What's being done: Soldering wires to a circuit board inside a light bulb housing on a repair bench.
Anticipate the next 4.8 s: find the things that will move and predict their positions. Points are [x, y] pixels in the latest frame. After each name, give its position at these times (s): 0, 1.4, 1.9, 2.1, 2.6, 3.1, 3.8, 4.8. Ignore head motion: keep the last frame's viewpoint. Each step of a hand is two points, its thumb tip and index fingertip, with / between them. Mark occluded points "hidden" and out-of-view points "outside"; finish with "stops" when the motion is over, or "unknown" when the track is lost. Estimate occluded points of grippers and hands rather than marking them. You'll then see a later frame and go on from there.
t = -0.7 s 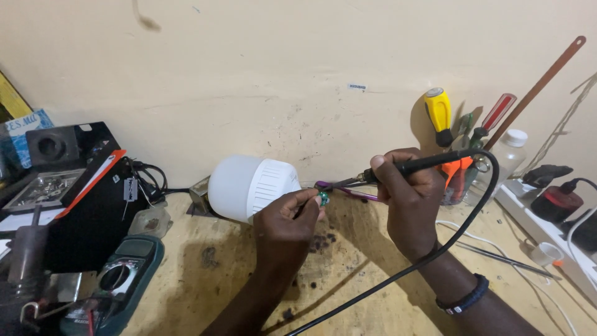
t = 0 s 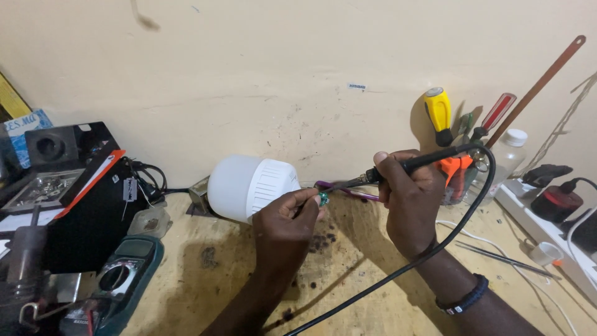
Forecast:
black corded soldering iron: [394, 169] [393, 167] [394, 167] [392, 167] [394, 166] [395, 160] [347, 183] [357, 185]
right hand: [380, 154]/[386, 172] [384, 147]/[385, 174] [387, 145]/[391, 183] [385, 147]/[389, 180] [389, 144]/[393, 182] [387, 149]/[384, 153] [323, 211]/[326, 177] [326, 203]/[330, 174]

